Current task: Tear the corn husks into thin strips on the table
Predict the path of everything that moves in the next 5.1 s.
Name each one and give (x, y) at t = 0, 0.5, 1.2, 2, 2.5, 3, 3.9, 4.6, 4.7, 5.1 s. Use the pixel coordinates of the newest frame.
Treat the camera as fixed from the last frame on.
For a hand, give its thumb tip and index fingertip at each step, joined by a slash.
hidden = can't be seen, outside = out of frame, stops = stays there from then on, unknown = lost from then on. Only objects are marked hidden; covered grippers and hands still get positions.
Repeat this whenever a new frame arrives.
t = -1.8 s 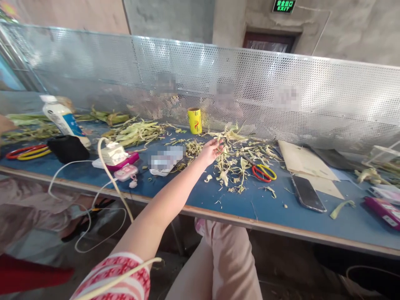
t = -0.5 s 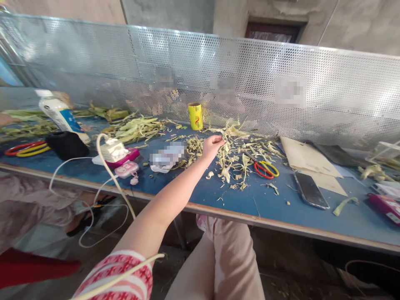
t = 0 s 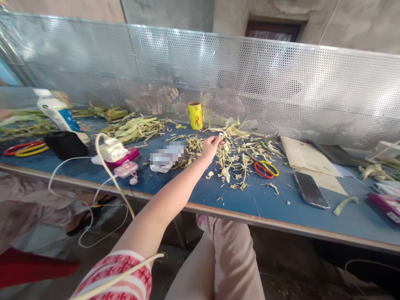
red and yellow handled scissors: (262, 167) (262, 167) (262, 167) (262, 167) (262, 167) (259, 169) (248, 149) (237, 150) stops
small pale green corn husk piece: (221, 137) (220, 140) (224, 144) (233, 145) (231, 146) (226, 143) (215, 139) stops
left hand: (220, 135)/(222, 140) (220, 138)/(221, 141) (221, 139)/(222, 143) (234, 149)/(237, 152) (235, 153)/(235, 157) (230, 143)/(230, 146) (214, 138)/(217, 139) (217, 137)/(219, 138) stops

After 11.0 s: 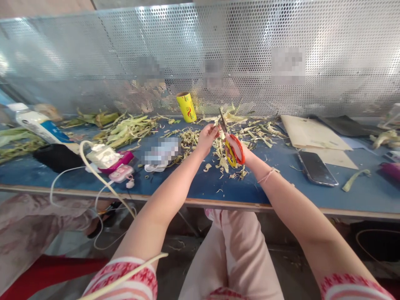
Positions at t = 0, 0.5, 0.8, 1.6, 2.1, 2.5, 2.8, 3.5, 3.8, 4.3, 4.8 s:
red and yellow handled scissors: (229, 141) (229, 141) (230, 140) (240, 131) (247, 146) (251, 151) stops
small pale green corn husk piece: (217, 125) (219, 126) (219, 125) (216, 128) (218, 127) (230, 133) (230, 133) (229, 134) (225, 132) stops
left hand: (219, 125)/(219, 129) (223, 128)/(221, 132) (223, 127)/(221, 130) (214, 123)/(216, 125) (219, 128)/(221, 130) (230, 136)/(231, 139) (232, 136)/(232, 139) (231, 134)/(231, 138) (225, 130)/(227, 133) stops
right hand: (223, 130)/(225, 140) (223, 129)/(224, 141) (224, 130)/(225, 143) (233, 123)/(236, 131) (243, 138)/(243, 134) (234, 134)/(232, 136) (234, 136)/(232, 137) (234, 137)/(229, 137) (241, 131)/(234, 126) (232, 139)/(225, 129) (230, 143)/(221, 129)

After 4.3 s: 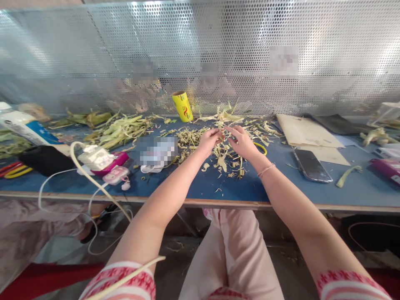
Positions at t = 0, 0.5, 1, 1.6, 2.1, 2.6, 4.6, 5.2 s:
red and yellow handled scissors: (249, 149) (249, 149) (249, 149) (249, 149) (245, 148) (245, 135) (228, 139) (234, 136)
small pale green corn husk piece: (222, 131) (221, 130) (224, 129) (226, 131) (219, 128) (211, 131) (218, 118) (221, 124)
left hand: (224, 131)/(225, 131) (223, 131)/(223, 132) (227, 135)/(228, 131) (230, 137)/(227, 137) (220, 127)/(215, 129) (212, 128)/(208, 125) (219, 125)/(216, 122) (222, 128)/(218, 125)
right hand: (229, 138)/(222, 128) (227, 142)/(218, 128) (229, 131)/(226, 130) (228, 132)/(229, 134) (249, 150)/(249, 142) (242, 139)/(252, 130) (223, 133)/(226, 142) (230, 127)/(228, 139)

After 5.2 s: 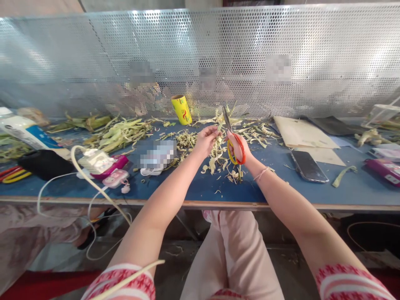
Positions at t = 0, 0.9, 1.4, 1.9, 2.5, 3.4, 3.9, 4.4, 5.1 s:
red and yellow handled scissors: (232, 138) (228, 141) (227, 142) (230, 141) (229, 140) (230, 141) (230, 141) (228, 141) (247, 155)
left hand: (220, 131)/(216, 128) (216, 129)/(214, 123) (218, 130)/(219, 125) (218, 130)/(217, 124) (212, 127)/(212, 122) (220, 131)/(220, 129) (221, 133)/(219, 131) (217, 131)/(217, 128) (219, 133)/(218, 132)

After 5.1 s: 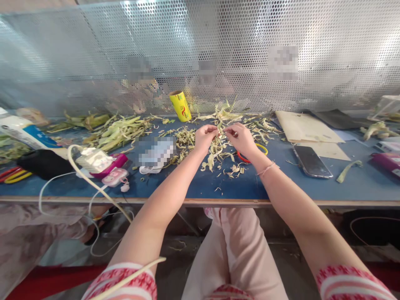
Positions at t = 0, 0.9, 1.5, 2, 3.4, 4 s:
small pale green corn husk piece: (221, 130) (223, 130) (226, 129) (227, 130) (219, 131) (210, 127)
left hand: (219, 130)/(217, 129) (222, 130)/(221, 129) (227, 131)/(224, 131) (227, 133)/(226, 133) (220, 129)/(218, 129) (211, 126)/(210, 128)
right hand: (228, 134)/(224, 132) (227, 131)/(223, 130) (227, 130)/(225, 131) (231, 130)/(229, 135) (231, 132)/(229, 135) (246, 154)/(247, 150)

